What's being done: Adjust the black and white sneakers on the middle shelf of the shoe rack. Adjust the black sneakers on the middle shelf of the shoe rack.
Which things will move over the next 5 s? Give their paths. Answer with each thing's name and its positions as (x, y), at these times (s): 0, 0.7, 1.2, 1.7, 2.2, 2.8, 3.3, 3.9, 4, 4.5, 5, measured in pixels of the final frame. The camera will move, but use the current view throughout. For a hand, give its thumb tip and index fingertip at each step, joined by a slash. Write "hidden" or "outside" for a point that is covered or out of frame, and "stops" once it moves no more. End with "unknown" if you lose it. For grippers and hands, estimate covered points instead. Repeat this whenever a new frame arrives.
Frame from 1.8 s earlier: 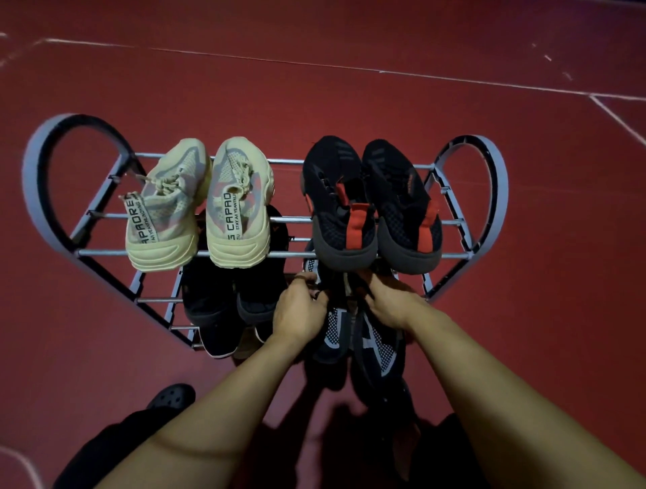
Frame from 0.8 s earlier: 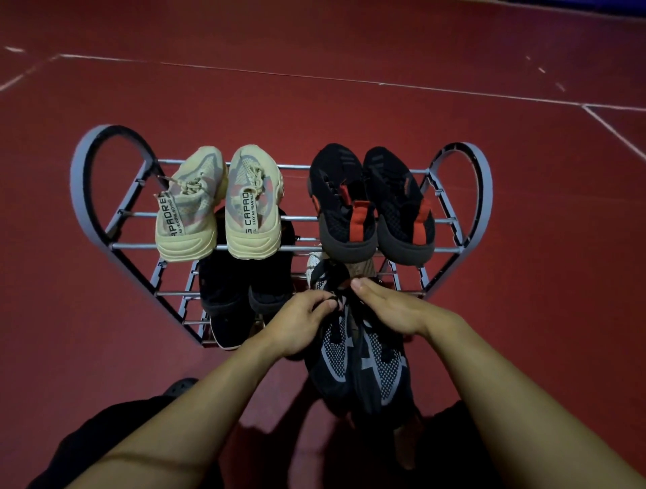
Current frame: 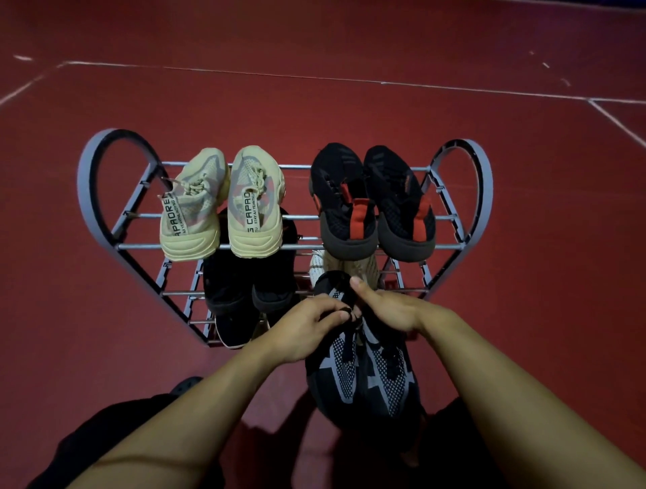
pair of black and white sneakers: (361, 355) (373, 315) (379, 293) (366, 276) (367, 279) (361, 274) (358, 267) stops
pair of black sneakers with green stripes: (250, 325) (250, 325) (250, 325) (250, 325) (250, 325) (250, 325) (250, 325) (254, 323) (252, 325) (253, 326) (223, 345)
left hand: (346, 313)/(355, 315) (314, 293)/(316, 283) (330, 297)/(339, 308) (338, 295)/(343, 297) (346, 290)/(347, 297) (338, 291)/(342, 296) (265, 343)/(266, 350) (248, 324)/(252, 333) (255, 327)/(224, 333) (263, 333)/(248, 324) (237, 380)/(223, 363)
right hand: (352, 273)/(348, 317) (385, 310)/(382, 309) (366, 280)/(376, 270) (363, 274)/(369, 254) (389, 296)/(385, 307) (379, 276)/(378, 290) (313, 342)/(322, 342) (277, 341)/(276, 340) (274, 338)/(273, 341) (278, 331)/(284, 344) (237, 337)/(251, 305)

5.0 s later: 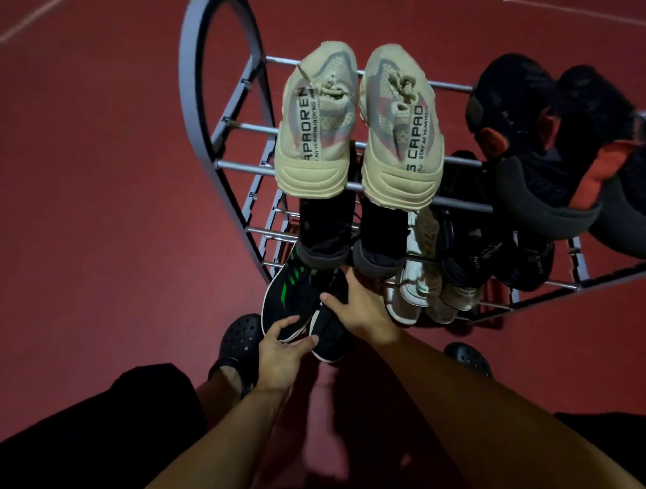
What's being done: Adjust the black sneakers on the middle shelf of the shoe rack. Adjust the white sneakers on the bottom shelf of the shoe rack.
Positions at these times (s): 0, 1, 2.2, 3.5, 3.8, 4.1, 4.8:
pair of black sneakers with green stripes: (308, 300) (300, 312) (335, 295) (345, 277) stops
left hand: (318, 340)/(302, 318) (292, 334)/(283, 314) (300, 303)/(326, 320) (308, 275)/(313, 272) (319, 280)/(315, 267) (320, 313)/(305, 298) (399, 332)/(395, 321)
right hand: (323, 294)/(338, 260) (307, 285)/(316, 285) (313, 290)/(345, 271) (364, 295)/(364, 290) (358, 294)/(365, 299) (370, 330)/(375, 318) (437, 332)/(441, 319)

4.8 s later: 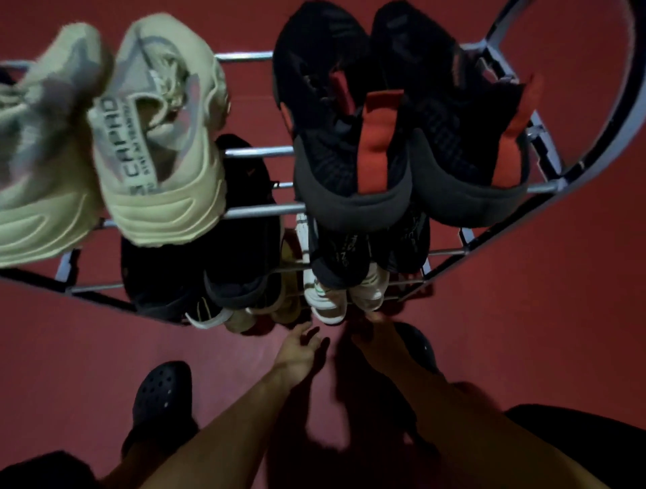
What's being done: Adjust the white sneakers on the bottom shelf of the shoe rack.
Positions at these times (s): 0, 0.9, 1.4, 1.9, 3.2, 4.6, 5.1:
pair of white sneakers: (343, 313) (343, 316) (340, 318) (337, 334) (314, 413) (332, 383) hidden
left hand: (318, 339)/(314, 327) (331, 338)/(330, 339) (338, 338)/(335, 348) (315, 384)/(320, 355) (298, 442)/(288, 421) (283, 381)/(277, 358) (278, 342)/(272, 325)
right hand: (356, 328)/(360, 311) (360, 339)/(355, 339) (357, 325)/(358, 328) (336, 378)/(337, 373) (336, 375)/(350, 357) (364, 351)/(369, 374) unknown

